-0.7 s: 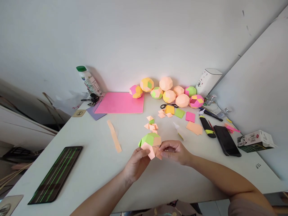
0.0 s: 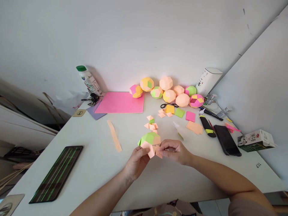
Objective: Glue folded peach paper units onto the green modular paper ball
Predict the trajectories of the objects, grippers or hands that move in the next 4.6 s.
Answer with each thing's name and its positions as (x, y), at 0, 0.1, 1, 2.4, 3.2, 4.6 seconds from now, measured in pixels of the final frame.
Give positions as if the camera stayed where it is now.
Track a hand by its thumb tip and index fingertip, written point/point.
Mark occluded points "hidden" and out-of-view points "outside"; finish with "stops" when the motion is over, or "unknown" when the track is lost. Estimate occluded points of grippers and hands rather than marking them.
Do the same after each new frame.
left hand: (150, 148)/(156, 147) (151, 148)/(155, 148) (153, 149)/(154, 153) (155, 149)/(159, 147) (155, 149)/(155, 154) (158, 155)/(164, 157)
right hand: (162, 153)/(160, 152) (162, 153)/(160, 152) (160, 152)/(161, 151) (160, 148)/(161, 155) (159, 148)/(161, 155) (159, 146)/(159, 155)

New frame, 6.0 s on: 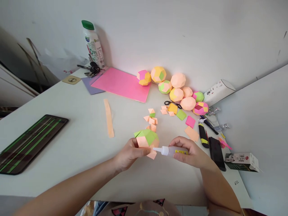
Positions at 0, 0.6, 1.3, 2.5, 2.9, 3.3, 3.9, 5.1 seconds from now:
white glue bottle with yellow label: (174, 152) (179, 152) (171, 144) (173, 144) (174, 144) (176, 144) (177, 144) (180, 146)
left hand: (152, 151)/(153, 150) (153, 158)/(157, 154) (151, 153)/(155, 150) (151, 157)/(155, 153) (151, 158)/(155, 154) (150, 158)/(154, 155) (151, 158)/(154, 157) (152, 160)/(155, 159)
right hand: (173, 155)/(171, 148) (177, 159)/(178, 138) (168, 153)/(172, 133) (169, 156)/(174, 135) (169, 156)/(173, 136) (170, 155)/(174, 135) (170, 154)/(174, 135) (168, 157)/(172, 139)

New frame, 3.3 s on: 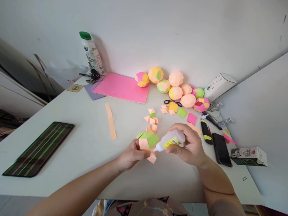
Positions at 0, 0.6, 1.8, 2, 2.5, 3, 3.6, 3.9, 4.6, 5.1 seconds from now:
green and peach modular paper ball: (148, 143) (148, 143) (149, 144) (149, 144) (148, 144) (148, 142) (145, 135) (146, 138) (148, 138) (160, 138)
white glue bottle with yellow label: (171, 140) (172, 140) (174, 142) (175, 141) (174, 140) (173, 124) (171, 128) (174, 130) stops
left hand: (150, 156)/(154, 153) (151, 156)/(155, 155) (152, 158)/(156, 157) (151, 157)/(155, 155) (152, 157)/(155, 154) (149, 154)/(153, 150) (149, 145)/(153, 141) (152, 147)/(155, 144) (152, 145)/(154, 148) (161, 171)/(160, 176)
right hand: (166, 151)/(170, 132) (166, 150)/(171, 132) (165, 154)/(169, 136) (165, 152)/(170, 135) (165, 149)/(169, 132) (179, 118)/(178, 120) (170, 131)/(175, 135) (156, 154)/(156, 149) (157, 145)/(156, 149) (166, 146)/(169, 146)

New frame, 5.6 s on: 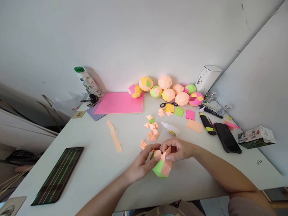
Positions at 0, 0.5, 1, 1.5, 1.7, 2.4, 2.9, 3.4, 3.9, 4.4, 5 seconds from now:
left hand: (159, 157)/(162, 147) (160, 159)/(160, 157) (163, 166)/(158, 164) (162, 165)/(160, 163) (161, 166)/(161, 162) (163, 167)/(163, 161) (159, 158)/(160, 152) (159, 160)/(160, 151) (157, 156)/(156, 148) (160, 161)/(158, 153) (160, 162)/(157, 154)
right hand: (168, 160)/(165, 156) (167, 163)/(166, 158) (166, 161)/(167, 158) (166, 160)/(168, 157) (166, 160)/(168, 157) (163, 164)/(167, 160) (163, 156)/(162, 149) (162, 160)/(161, 152) (164, 159)/(158, 146) (163, 164)/(158, 150) (162, 165)/(157, 153)

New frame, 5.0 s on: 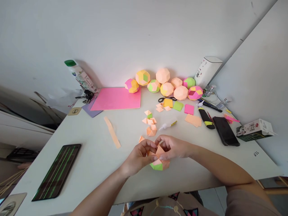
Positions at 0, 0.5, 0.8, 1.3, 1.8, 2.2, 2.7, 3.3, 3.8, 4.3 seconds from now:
green and peach modular paper ball: (159, 160) (156, 156) (157, 159) (157, 153) (159, 150) (160, 155) (161, 155) (160, 154) (159, 155) (155, 153)
left hand: (158, 156)/(155, 149) (156, 151)/(152, 145) (157, 153)/(153, 147) (152, 147)/(149, 142) (147, 144)/(151, 135) (155, 150)/(153, 153) (156, 151)/(159, 155) (157, 149)/(156, 158) (158, 157)/(157, 161) (152, 148)/(155, 152)
right hand: (160, 160)/(155, 148) (157, 156)/(152, 143) (156, 162)/(152, 144) (160, 149)/(153, 135) (165, 155)/(156, 132) (164, 154)/(155, 136) (163, 151)/(155, 139) (160, 156)/(153, 143) (159, 156)/(153, 144) (162, 129)/(158, 134)

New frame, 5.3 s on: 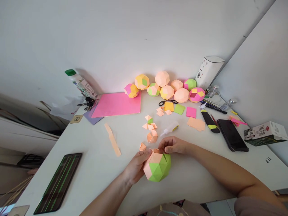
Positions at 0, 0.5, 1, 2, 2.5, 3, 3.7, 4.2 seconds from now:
green and peach modular paper ball: (157, 166) (155, 165) (170, 182) (158, 161) (153, 156) (157, 158) (157, 162) (159, 161)
left hand: (153, 149)/(155, 157) (147, 142)/(154, 156) (149, 146)/(158, 153) (158, 157)/(159, 154) (156, 153)/(160, 157) (141, 146)/(144, 144) (153, 156)/(154, 160) (155, 156)/(154, 161)
right hand: (165, 151)/(159, 150) (169, 161)/(165, 157) (168, 161)/(162, 156) (169, 147)/(158, 147) (167, 158)/(161, 151) (164, 161)/(161, 151) (160, 154)/(161, 153) (162, 147)/(163, 149)

